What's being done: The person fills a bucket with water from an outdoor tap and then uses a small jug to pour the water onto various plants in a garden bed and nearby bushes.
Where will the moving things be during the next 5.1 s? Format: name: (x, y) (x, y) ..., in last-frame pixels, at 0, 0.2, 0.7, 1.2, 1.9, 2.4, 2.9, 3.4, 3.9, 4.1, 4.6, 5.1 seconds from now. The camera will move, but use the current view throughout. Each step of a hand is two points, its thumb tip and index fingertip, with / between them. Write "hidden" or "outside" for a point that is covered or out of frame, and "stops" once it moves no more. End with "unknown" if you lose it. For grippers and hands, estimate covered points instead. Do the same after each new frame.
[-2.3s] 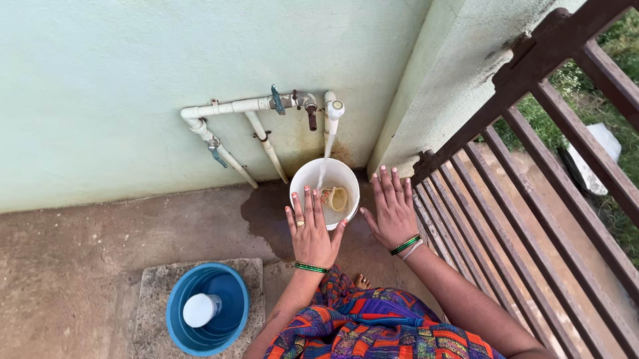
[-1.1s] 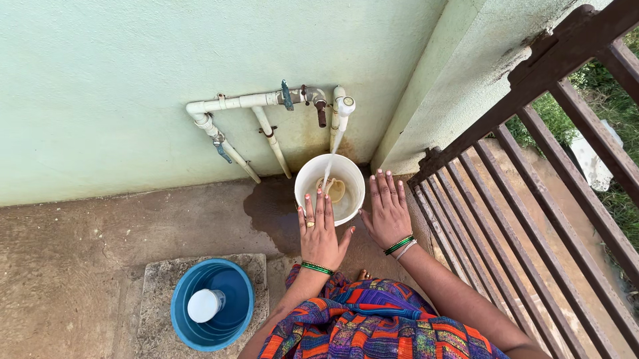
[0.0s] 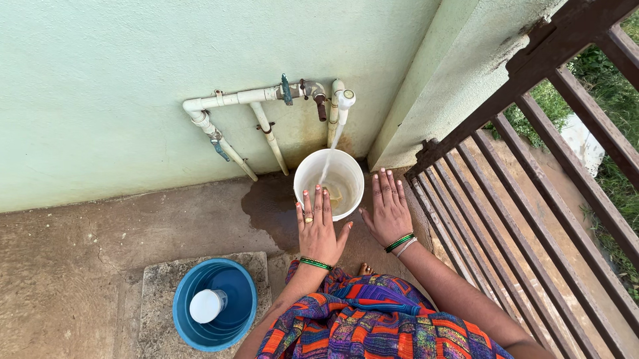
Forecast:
left hand: (350, 224)/(322, 191) (351, 225)/(323, 191) (344, 235)/(318, 202) (341, 232)/(315, 198) (344, 227)/(318, 194) (346, 225)/(321, 191) (345, 226)/(320, 192) (342, 226)/(318, 192) (340, 227)/(317, 192) (340, 227)/(318, 192) (337, 228)/(316, 192) (334, 230)/(314, 193)
right hand: (361, 209)/(377, 174) (361, 212)/(378, 176) (366, 219)/(380, 184) (362, 219)/(371, 184) (362, 216)/(376, 178) (363, 216)/(379, 177) (358, 212)/(374, 178) (355, 212)/(370, 177) (356, 217)/(373, 181) (357, 217)/(376, 182) (355, 219)/(374, 186) (351, 223)/(368, 190)

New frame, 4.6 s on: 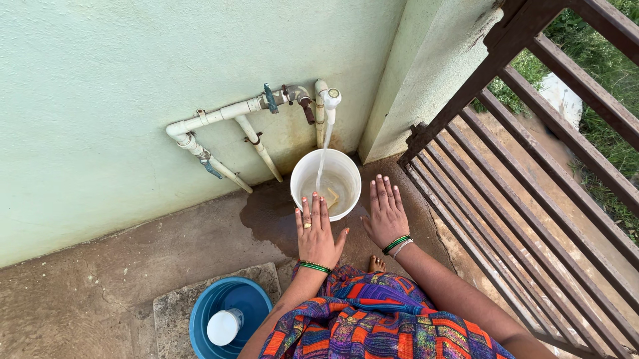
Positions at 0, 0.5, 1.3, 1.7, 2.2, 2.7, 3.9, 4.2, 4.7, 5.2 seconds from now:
right hand: (362, 217)/(375, 181) (358, 222)/(370, 187) (358, 219)/(368, 184) (359, 220)/(361, 186) (359, 218)/(371, 183) stops

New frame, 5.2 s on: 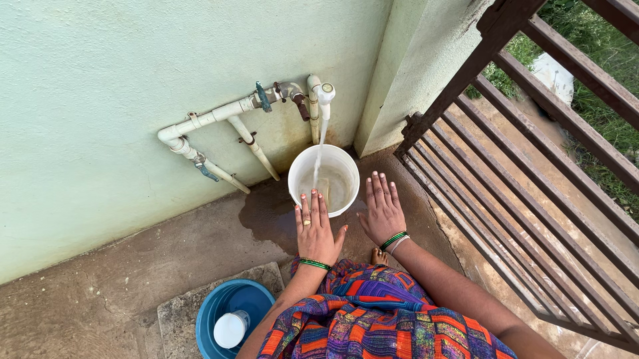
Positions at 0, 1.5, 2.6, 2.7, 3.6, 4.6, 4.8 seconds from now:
left hand: (346, 227)/(318, 194) (343, 231)/(317, 197) (342, 228)/(317, 195) (341, 228)/(315, 195) (338, 217)/(309, 186) (344, 193)/(308, 177) (344, 193)/(307, 178)
right hand: (358, 214)/(371, 178) (355, 216)/(368, 181) (352, 213)/(366, 179) (351, 213)/(365, 179) (352, 192)/(353, 158) (333, 112)/(318, 97) (334, 103)/(317, 99)

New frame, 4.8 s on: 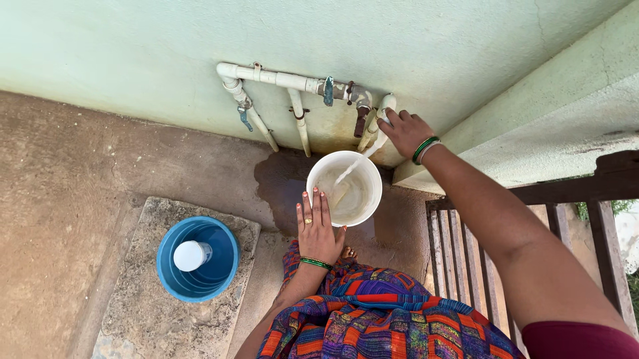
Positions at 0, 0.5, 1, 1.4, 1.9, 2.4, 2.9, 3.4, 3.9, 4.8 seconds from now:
white plastic bucket: (344, 188) (344, 188) (344, 188) (344, 188) (344, 188) (344, 188) (346, 187) (344, 181) (348, 205) (357, 320)
small cream plastic jug: (338, 192) (338, 192) (338, 192) (338, 192) (338, 192) (338, 192) (338, 192) (334, 191) (337, 203) (339, 299)
left hand: (344, 227)/(319, 193) (345, 229)/(319, 195) (344, 229)/(318, 198) (336, 238)/(310, 206) (327, 246)/(307, 217) (323, 241)/(308, 219) (329, 247)/(316, 221) (335, 214)/(337, 191) (333, 223)/(334, 220) (335, 323)/(337, 318)
right hand: (394, 135)/(381, 120) (396, 138)/(385, 118) (386, 136)/(390, 115) (422, 177)/(420, 184) (387, 218)/(385, 225) (383, 210)/(381, 213) (377, 210)/(387, 215) (358, 201)/(360, 208) (352, 226)/(355, 226) unknown

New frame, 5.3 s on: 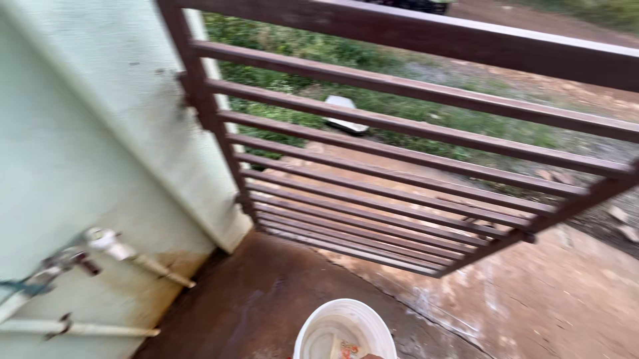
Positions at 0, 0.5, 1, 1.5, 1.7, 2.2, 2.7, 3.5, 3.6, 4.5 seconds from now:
white plastic bucket: (344, 339) (419, 339) (468, 324) (530, 319) (572, 331) outside outside outside outside outside
small cream plastic jug: (344, 349) (403, 336) (441, 315) (490, 316) (509, 316) (637, 321) outside outside outside outside
left hand: outside outside (436, 349)/(439, 347) (500, 335)/(496, 332) (534, 347)/(529, 343) outside outside outside outside outside

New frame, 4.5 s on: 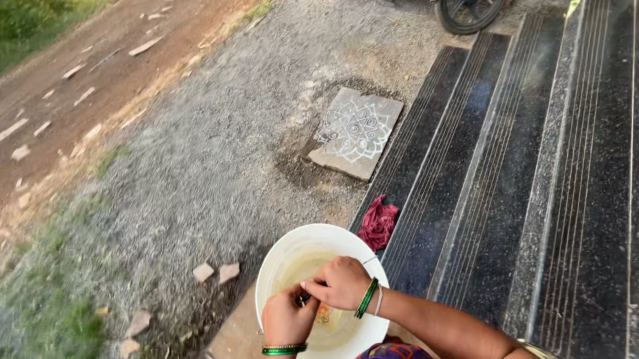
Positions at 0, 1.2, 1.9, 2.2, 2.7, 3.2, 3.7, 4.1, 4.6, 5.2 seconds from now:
white plastic bucket: (323, 294) (398, 89) (433, 21) (441, 9) outside outside outside outside outside outside
small cream plastic jug: (323, 312) hidden (430, 29) (440, 18) outside hidden hidden hidden hidden hidden
left hand: (316, 294)/(307, 292) (394, 100)/(391, 101) (431, 22)/(428, 25) (440, 16)/(439, 18) outside outside outside outside outside outside
right hand: (306, 288)/(319, 291) (394, 78)/(400, 88) (432, 10)/(435, 20) outside/(447, 7) outside outside outside outside outside outside

